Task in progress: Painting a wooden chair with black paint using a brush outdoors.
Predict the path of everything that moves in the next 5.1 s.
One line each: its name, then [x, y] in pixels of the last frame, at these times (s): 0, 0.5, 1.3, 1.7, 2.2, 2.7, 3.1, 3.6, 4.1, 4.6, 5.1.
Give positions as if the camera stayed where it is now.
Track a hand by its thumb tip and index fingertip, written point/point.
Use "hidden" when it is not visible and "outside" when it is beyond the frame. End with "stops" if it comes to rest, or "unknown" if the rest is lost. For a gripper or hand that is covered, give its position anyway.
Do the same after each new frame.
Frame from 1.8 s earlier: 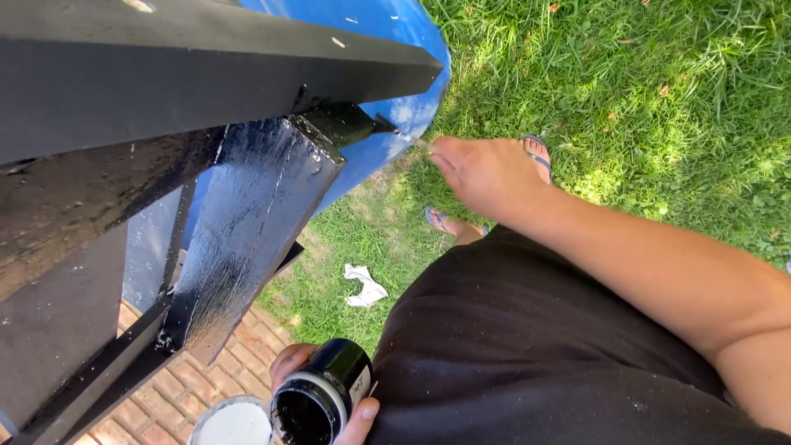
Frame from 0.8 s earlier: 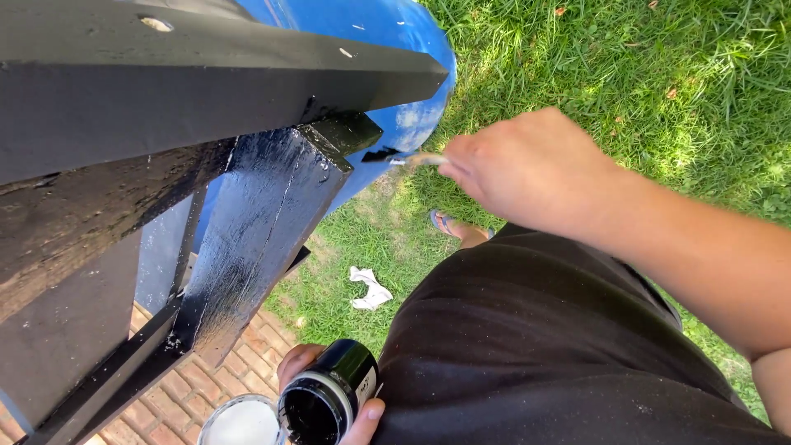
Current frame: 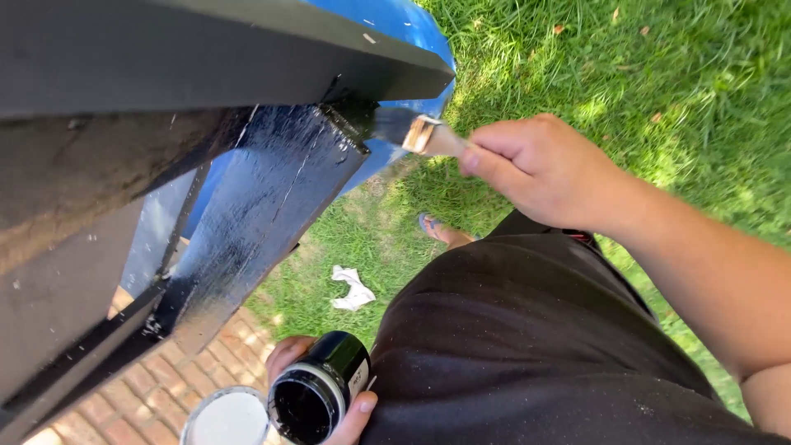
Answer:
wooden-handled paintbrush: [442, 140] [454, 192] outside outside outside outside outside outside [346, 394] [337, 444] outside
black paint jar with white flip lid: [319, 386] [285, 409] outside outside outside outside outside [199, 444] [225, 413] [233, 416] [227, 425]
left hand: [368, 392]/[305, 343] [336, 410]/[265, 376] outside outside outside outside outside/[162, 440] outside/[174, 434] [260, 419]/[204, 399] [270, 428]/[212, 402] [239, 420]/[184, 408]
right hand: [460, 162]/[480, 189] [475, 208]/[481, 208] outside outside outside outside outside outside outside/[388, 420] outside outside

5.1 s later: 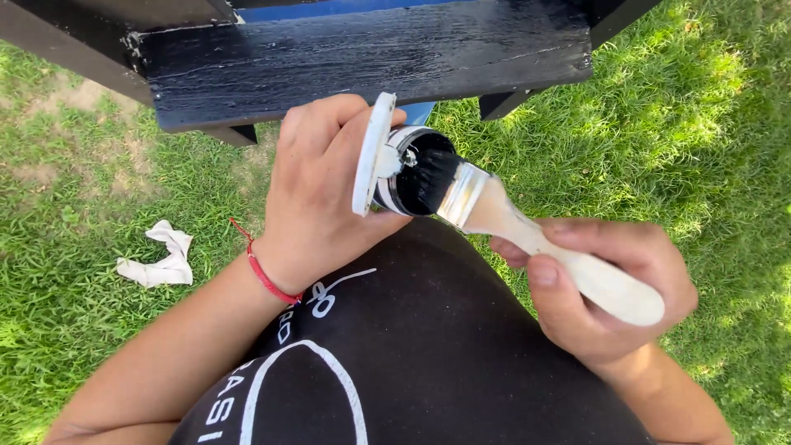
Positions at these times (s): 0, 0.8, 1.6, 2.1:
wooden-handled paintbrush: [519, 230] [463, 245] [508, 171] [454, 214]
black paint jar with white flip lid: [410, 171] [395, 186] [375, 176] [382, 188]
left hand: [417, 176]/[401, 116] [400, 181]/[383, 129] [406, 197]/[371, 135] [393, 195]/[364, 140]
right hand: [538, 256]/[565, 232] [461, 275]/[459, 264] [558, 199]/[547, 170] [451, 227]/[465, 208]

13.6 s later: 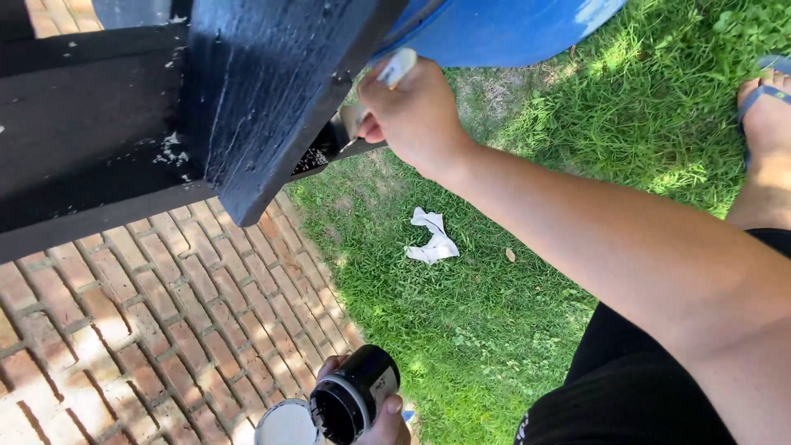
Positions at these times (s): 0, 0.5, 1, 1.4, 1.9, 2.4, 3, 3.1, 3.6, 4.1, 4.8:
wooden-handled paintbrush: [358, 111] [345, 107] [622, 133] hidden hidden hidden hidden hidden hidden [480, 102] [395, 93]
black paint jar with white flip lid: hidden hidden [360, 399] [528, 380] hidden hidden outside outside [461, 379] [454, 384] [422, 348]
right hand: [354, 90]/[349, 96] [339, 93]/[329, 90] [650, 114]/[633, 110] unknown

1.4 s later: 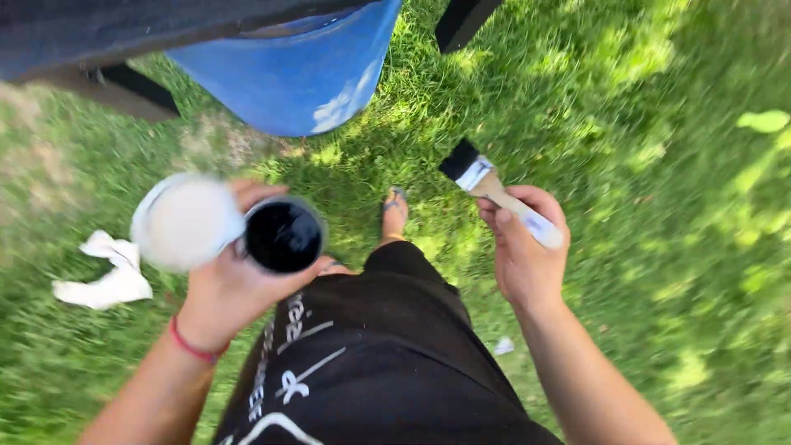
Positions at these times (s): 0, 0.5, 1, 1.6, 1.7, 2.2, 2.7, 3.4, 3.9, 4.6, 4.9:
wooden-handled paintbrush: [494, 192] [597, 283] [489, 248] [447, 229] [464, 210] [398, 139] [266, 95] [201, 57] [176, 28] [195, 45] [176, 64]
black paint jar with white flip lid: [283, 235] [378, 184] [341, 212] [337, 212] [331, 200] [259, 200] [217, 265] [162, 275] [140, 268] [114, 280] [113, 282]
left hand: [322, 261]/[280, 194] [390, 191]/[358, 123] [335, 199]/[309, 153] [322, 198]/[302, 157] [335, 201]/[293, 147] [307, 209]/[233, 160] [271, 269]/[194, 237] [212, 282]/[123, 254] [192, 276]/[102, 246] [170, 286]/[71, 258] [171, 288]/[68, 260]
right hand: [501, 208]/[511, 192] [613, 330]/[647, 283] [493, 274]/[510, 234] [438, 249]/[449, 202] [481, 228]/[490, 183] [428, 128]/[400, 119] [290, 89]/[275, 90] [213, 45]/[195, 44] [188, 23]/[162, 18] [204, 40]/[179, 35] [181, 46]/[165, 72]

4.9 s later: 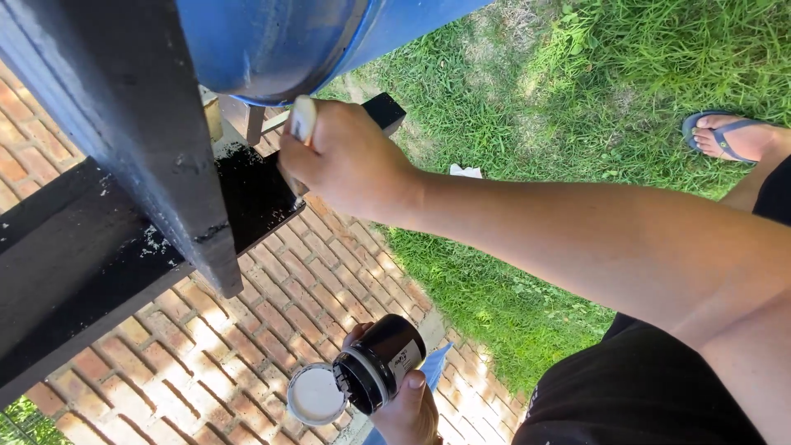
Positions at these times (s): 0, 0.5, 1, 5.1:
wooden-handled paintbrush: [294, 161] [320, 180] [315, 195] [278, 131]
right hand: [284, 136]/[291, 182] [323, 184]/[308, 177] [321, 205]/[301, 203] [262, 133]/[261, 133]

